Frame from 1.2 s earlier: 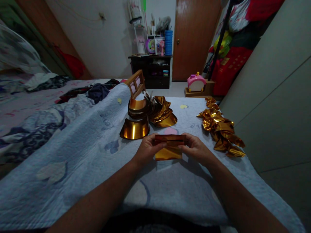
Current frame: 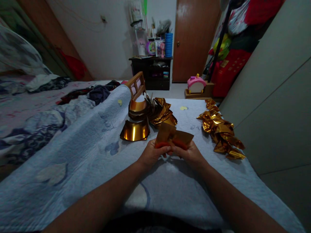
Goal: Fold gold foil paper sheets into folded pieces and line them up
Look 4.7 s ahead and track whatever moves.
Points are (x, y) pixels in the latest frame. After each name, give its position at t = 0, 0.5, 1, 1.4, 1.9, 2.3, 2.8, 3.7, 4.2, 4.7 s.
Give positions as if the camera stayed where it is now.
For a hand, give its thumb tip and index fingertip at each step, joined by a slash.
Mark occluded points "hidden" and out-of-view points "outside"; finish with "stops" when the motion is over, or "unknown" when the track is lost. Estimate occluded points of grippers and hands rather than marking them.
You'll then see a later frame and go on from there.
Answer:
gold foil paper sheet with white back: (173, 138) (173, 137) (172, 143) (174, 142) (172, 151) (173, 151) (174, 151) (171, 149) (173, 145) (172, 142)
left hand: (172, 147)/(170, 148) (167, 146)/(158, 130) (166, 147)/(170, 145) (168, 148)/(167, 146) (161, 158)/(167, 156) (168, 162)/(174, 156) (170, 155)/(171, 156) (167, 154)/(163, 149) (171, 152)/(171, 146) (170, 146)/(171, 139)
right hand: (171, 148)/(170, 145) (181, 140)/(178, 140) (181, 147)/(175, 141) (183, 149)/(178, 143) (182, 159)/(176, 156) (182, 160)/(176, 156) (180, 154)/(181, 160) (179, 152)/(180, 148) (179, 148)/(180, 138) (178, 146)/(176, 143)

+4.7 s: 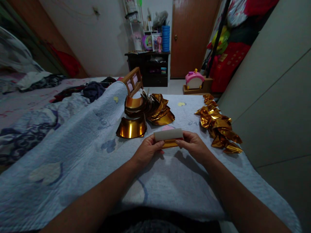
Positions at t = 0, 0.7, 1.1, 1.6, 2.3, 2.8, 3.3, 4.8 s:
left hand: (167, 142)/(168, 135) (167, 142)/(167, 135) (168, 142)/(168, 135) (168, 142)/(169, 137) (165, 143)/(164, 139) (164, 143)/(163, 141) (165, 140)/(164, 138) (167, 155)/(174, 152)
right hand: (175, 142)/(173, 139) (174, 140)/(174, 140) (176, 139)/(174, 140) (176, 138)/(175, 139) stops

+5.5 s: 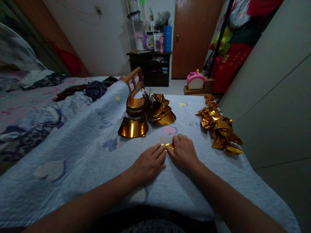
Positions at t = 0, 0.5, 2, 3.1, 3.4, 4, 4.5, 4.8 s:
left hand: (165, 165)/(167, 151) (164, 165)/(168, 153) (169, 150)/(168, 150) (162, 148)/(168, 147) (166, 155)/(169, 154) (169, 155)/(171, 155) stops
right hand: (167, 146)/(173, 144) (171, 147)/(176, 143) (181, 148)/(178, 148) (173, 155)/(169, 155) (173, 155)/(170, 156) (174, 154)/(174, 158) (173, 153)/(173, 157) (173, 154)/(175, 159)

